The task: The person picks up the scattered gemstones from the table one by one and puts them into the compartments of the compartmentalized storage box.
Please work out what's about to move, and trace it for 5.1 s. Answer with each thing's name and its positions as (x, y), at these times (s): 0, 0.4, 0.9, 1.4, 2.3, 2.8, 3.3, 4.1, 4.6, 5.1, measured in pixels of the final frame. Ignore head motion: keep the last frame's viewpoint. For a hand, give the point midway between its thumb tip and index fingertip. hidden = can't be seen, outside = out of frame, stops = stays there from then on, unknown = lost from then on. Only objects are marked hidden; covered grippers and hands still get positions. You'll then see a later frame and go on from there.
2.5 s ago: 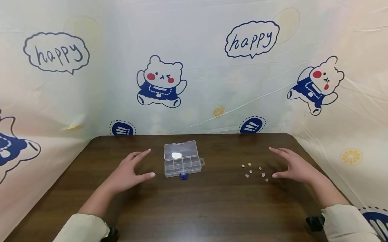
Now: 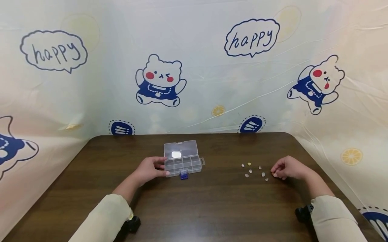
orange gemstone: (273, 173) (268, 167) (252, 162) (236, 159) (217, 152) (210, 149) (205, 146) (199, 146) stops
right hand: (268, 176) (263, 170) (247, 163) (231, 160) (213, 154) (205, 151) (200, 147) (194, 148) stops

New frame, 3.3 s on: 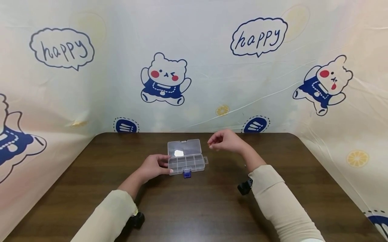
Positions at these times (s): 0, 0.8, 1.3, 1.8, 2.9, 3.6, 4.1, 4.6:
orange gemstone: (209, 145) (203, 145) (201, 144) (200, 145) (201, 152) (199, 155) stops
right hand: (204, 146) (198, 147) (196, 145) (195, 147) (195, 154) (194, 157) stops

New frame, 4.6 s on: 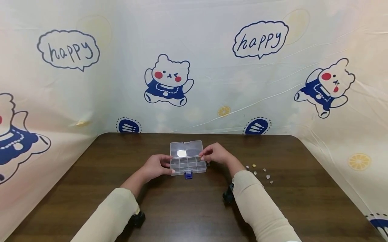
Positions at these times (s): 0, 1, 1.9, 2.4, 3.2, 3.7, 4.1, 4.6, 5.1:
right hand: (195, 158) (198, 154) (203, 154) (206, 154) (217, 156) (227, 157) (235, 158) (247, 160) (257, 163)

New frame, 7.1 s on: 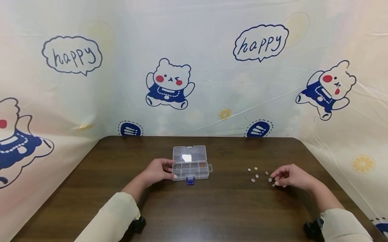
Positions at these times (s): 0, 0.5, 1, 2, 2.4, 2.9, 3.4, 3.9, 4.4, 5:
small pale gemstone: (273, 186) (273, 186) (273, 186) (270, 181) (265, 174) (256, 169) (248, 165) (240, 163) (231, 162) (223, 161)
right hand: (268, 181) (268, 184) (267, 187) (265, 183) (260, 176) (252, 171) (243, 167) (234, 165) (226, 164) (217, 163)

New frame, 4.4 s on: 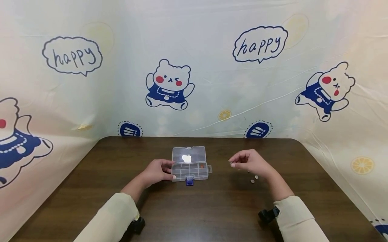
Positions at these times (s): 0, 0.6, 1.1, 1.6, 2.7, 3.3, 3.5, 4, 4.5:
small pale gemstone: (230, 163) (222, 162) (216, 161) (212, 163) (204, 165) (202, 169) (202, 170) (203, 171) hidden
right hand: (226, 165) (216, 163) (210, 162) (207, 164) (199, 167) (196, 171) (196, 172) (197, 172) (200, 171)

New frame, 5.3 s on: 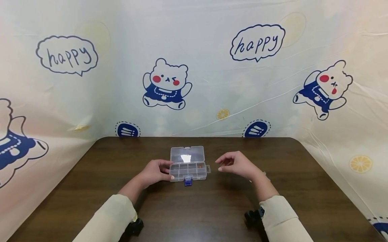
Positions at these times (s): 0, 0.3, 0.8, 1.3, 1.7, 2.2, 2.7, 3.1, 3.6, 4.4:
right hand: (212, 167) (217, 168) (225, 169) (233, 169) (241, 169) (251, 169) (259, 170) (263, 172) (265, 176) (261, 182)

